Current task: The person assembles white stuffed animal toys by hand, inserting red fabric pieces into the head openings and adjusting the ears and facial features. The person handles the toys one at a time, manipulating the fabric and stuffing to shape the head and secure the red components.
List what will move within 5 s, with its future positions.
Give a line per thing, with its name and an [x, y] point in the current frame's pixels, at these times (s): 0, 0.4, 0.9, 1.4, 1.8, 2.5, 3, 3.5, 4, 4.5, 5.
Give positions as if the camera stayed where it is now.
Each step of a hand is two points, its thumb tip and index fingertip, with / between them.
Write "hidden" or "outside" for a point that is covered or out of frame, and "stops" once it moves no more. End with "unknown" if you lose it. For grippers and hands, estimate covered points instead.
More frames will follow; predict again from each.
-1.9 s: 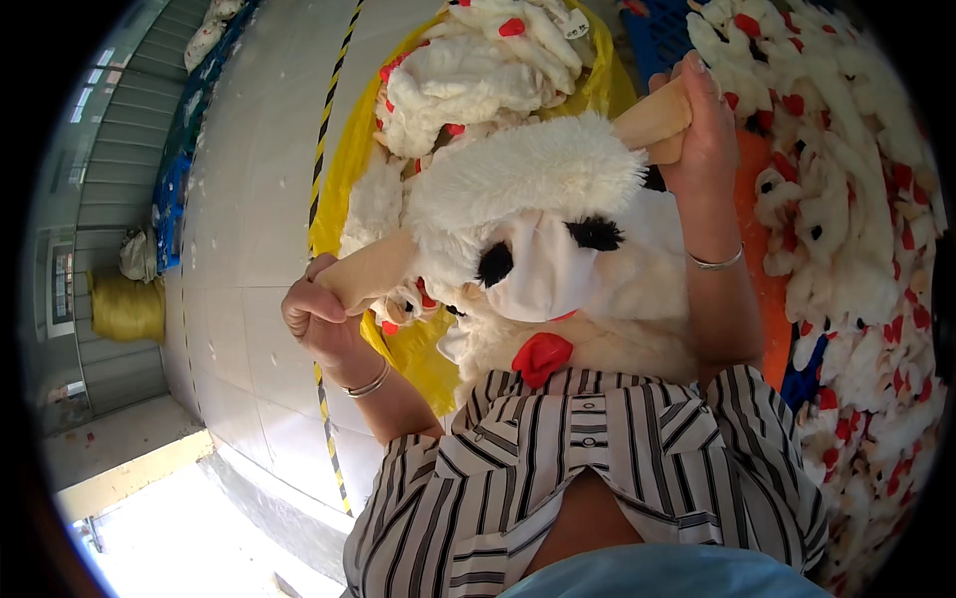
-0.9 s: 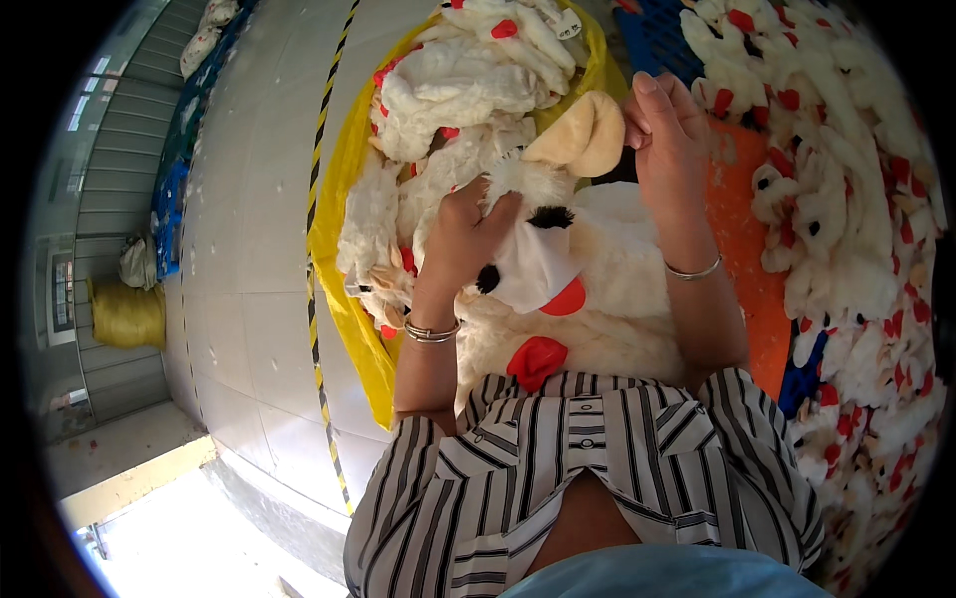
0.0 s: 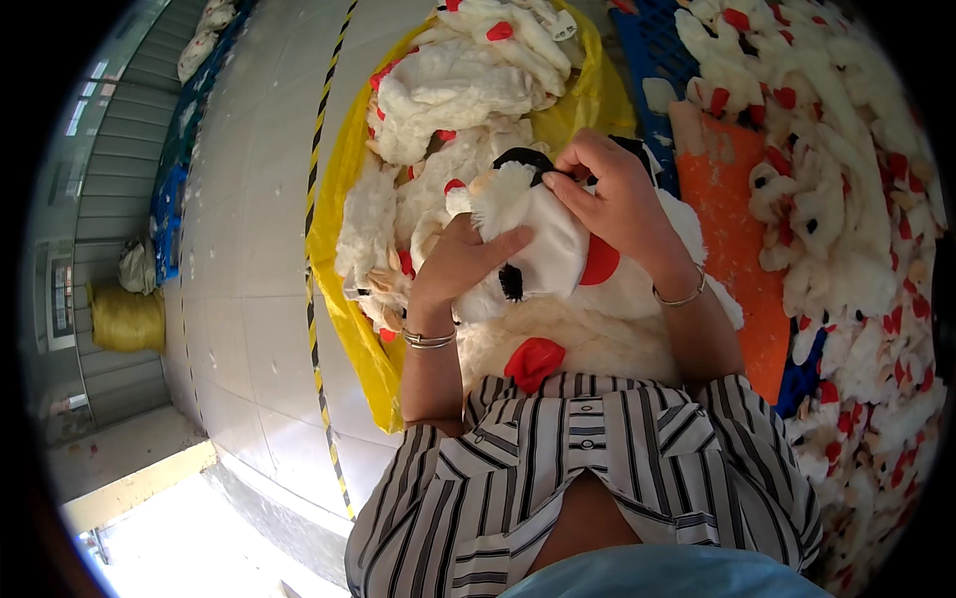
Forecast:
white plush lamb skin with red hooves: [560, 247] [604, 238] [573, 248] [566, 232] [558, 212] [555, 225] [569, 241] [569, 241] [572, 242] [574, 236] [571, 250]
left hand: [526, 226]/[517, 214] [468, 186]/[488, 196] [446, 185]/[466, 185] [445, 189]/[464, 205] [466, 177]/[442, 155] [440, 240]/[437, 221] [530, 219]/[520, 198] [530, 204]/[522, 185] [541, 207]/[531, 189] [521, 212]/[524, 202] [483, 203]/[486, 206]
right hand: [551, 185]/[569, 175] [490, 257]/[510, 236] [563, 193]/[578, 208] [603, 202]/[579, 214] [556, 184]/[562, 166] [554, 227]/[554, 193] [540, 192]/[549, 179] [538, 191]/[545, 176] [547, 197]/[544, 186] [559, 171]/[566, 164] [542, 190]/[560, 184]

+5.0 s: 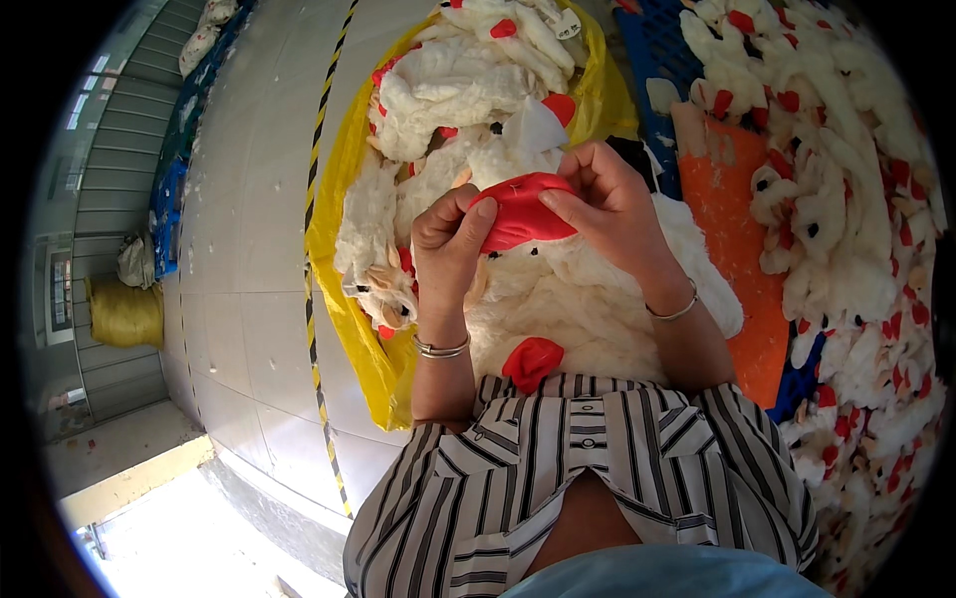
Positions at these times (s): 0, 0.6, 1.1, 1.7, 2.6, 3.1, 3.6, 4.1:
white plush lamb skin with red hooves: [575, 251] [570, 254] [559, 238] [569, 247] [580, 245] [578, 245] [578, 205] [592, 199]
left hand: [488, 202]/[490, 205] [526, 221]/[522, 206] [522, 188]/[523, 174] [533, 197]/[535, 190] [551, 201]/[553, 174] [546, 195]/[551, 179] [476, 212]/[477, 195] [507, 237]/[498, 189]
right hand: [547, 191]/[565, 185] [559, 206]/[562, 186] [548, 217]/[575, 201] [556, 199]/[567, 189] [587, 190]/[570, 186] [586, 208]/[588, 180] [684, 160]/[672, 153] [749, 130]/[737, 124]

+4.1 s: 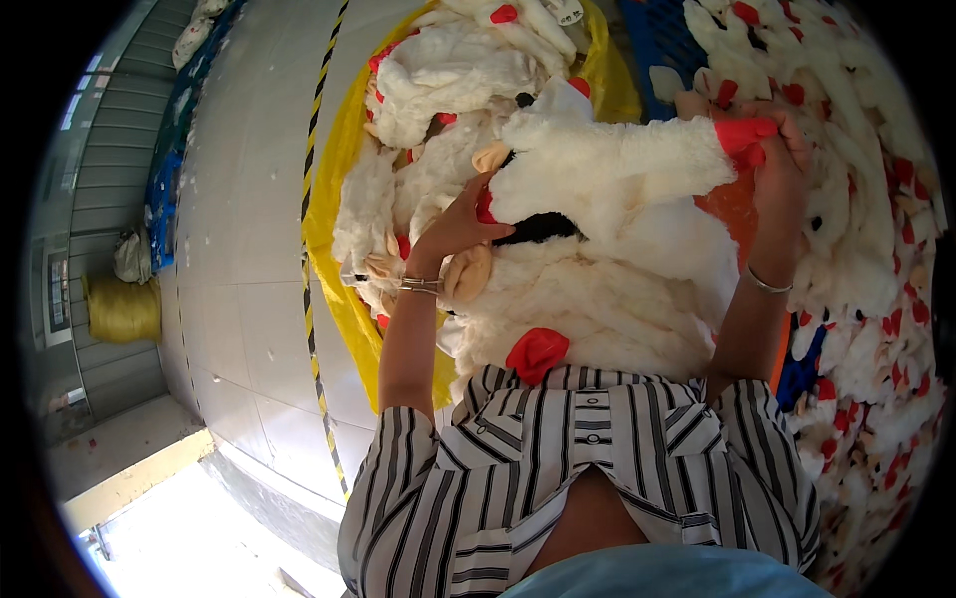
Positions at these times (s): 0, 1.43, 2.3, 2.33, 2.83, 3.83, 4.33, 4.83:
white plush lamb skin with red hooves: [597, 187] [542, 184] hidden hidden hidden hidden hidden hidden
white plush lamb skin with red hooves: [575, 277] [575, 277] [575, 277] [575, 277] [645, 185] [586, 187] [621, 188] [678, 163]
left hand: [509, 225]/[499, 176] [526, 201]/[531, 184] [495, 178]/[507, 187] [489, 177]/[501, 185] [455, 189]/[467, 179] [572, 163]/[551, 135] [389, 130]/[419, 107] [604, 163]/[561, 93]
right hand: [762, 122]/[750, 115] [573, 284]/[581, 249] [711, 129]/[689, 114] [639, 162]/[616, 147] [668, 147]/[656, 133] [593, 212]/[588, 154] [769, 103]/[746, 91] [540, 167]/[533, 159]

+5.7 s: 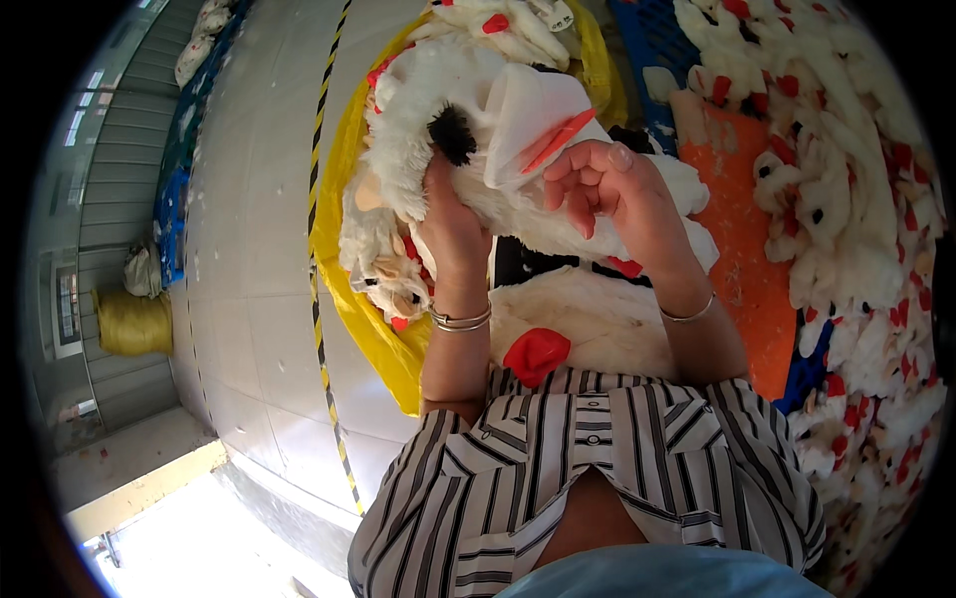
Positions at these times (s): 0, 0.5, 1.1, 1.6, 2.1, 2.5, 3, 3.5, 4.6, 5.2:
white plush lamb skin with red hooves: [530, 202] [543, 202] [561, 205] [573, 191] [590, 201] [599, 198] [591, 210] [591, 216] [602, 224] [603, 226]
left hand: [425, 152]/[433, 120] [456, 194]/[458, 156] [478, 166]/[461, 147] [507, 165]/[490, 145] [574, 165]/[556, 121] [559, 144]/[564, 136] [553, 123]/[552, 120] [571, 152]/[568, 143] [586, 189]/[582, 176] [587, 185]/[580, 175]
right hand: [619, 136]/[555, 180] [604, 147]/[564, 180] [593, 144]/[578, 162] [566, 266]/[561, 209] [677, 98]/[630, 84] [640, 106]/[631, 93] [591, 152]/[602, 139] [589, 153]/[578, 124] [593, 155]/[602, 143] [593, 157]/[592, 141]

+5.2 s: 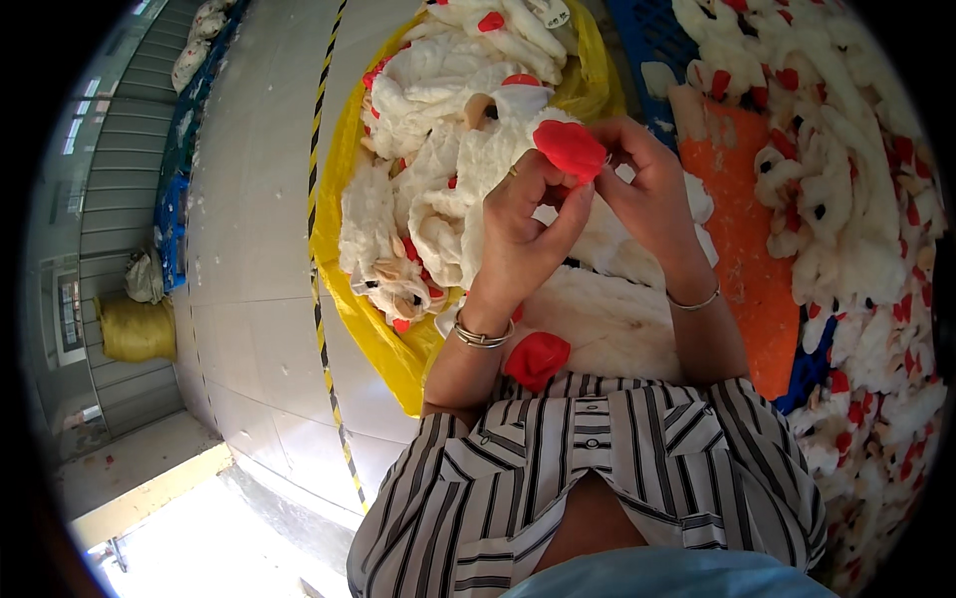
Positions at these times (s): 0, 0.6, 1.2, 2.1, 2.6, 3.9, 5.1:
white plush lamb skin with red hooves: [600, 229] [599, 231] [585, 230] [580, 189] [583, 190] [575, 224] [570, 237]
left hand: [585, 187]/[578, 177] [570, 194]/[553, 167] [511, 191]/[496, 178] [475, 277]/[448, 243] [395, 188]/[388, 186] [511, 170]/[512, 146] [539, 181]/[540, 161]
right hand: [590, 158]/[589, 142] [595, 182]/[575, 186] [593, 199]/[603, 173] [697, 132]/[693, 133] [691, 129]/[681, 136] [560, 152]/[553, 134] [556, 159]/[561, 177]

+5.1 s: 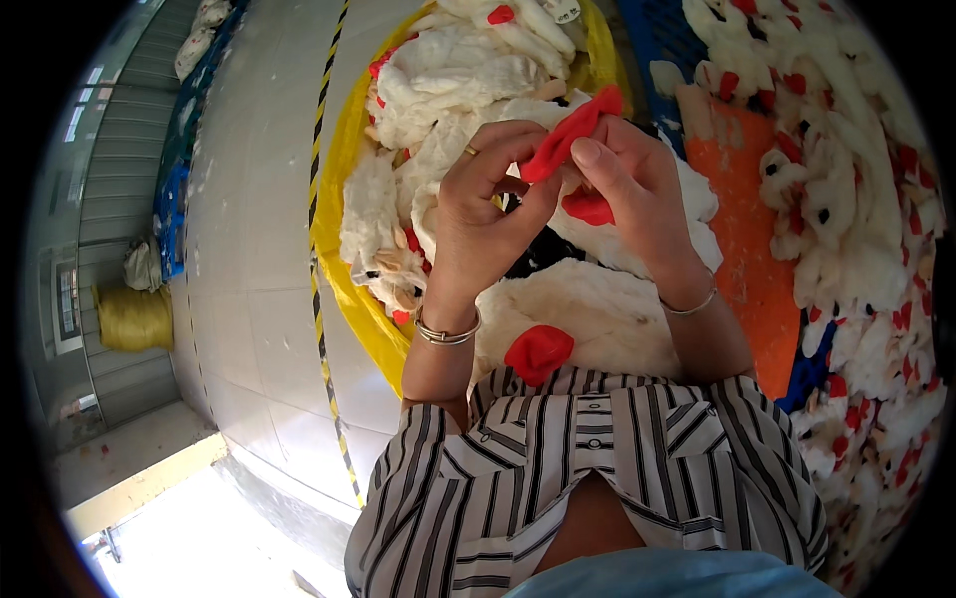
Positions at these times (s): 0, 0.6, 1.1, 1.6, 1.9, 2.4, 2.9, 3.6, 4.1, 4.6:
white plush lamb skin with red hooves: [583, 227] [589, 223] [595, 227] [584, 177] [586, 175] [578, 173] [526, 193] [529, 207] [555, 217] [560, 281]
left hand: [553, 169]/[555, 149] [530, 143]/[531, 134] [565, 169]/[552, 153] [350, 144]/[342, 142] [319, 161]/[316, 147] [388, 155]/[393, 147] [215, 213]/[227, 224] [499, 235]/[510, 234] [495, 255]/[498, 236] [595, 368]/[625, 310]
right hand: [572, 147]/[575, 166] [587, 153]/[603, 170] [586, 152]/[585, 163] [766, 66]/[694, 45] [819, 60]/[730, 17] [804, 70]/[722, 40] [850, 85]/[818, 80] [600, 216]/[609, 199] [655, 169]/[649, 186] [589, 254]/[570, 257]

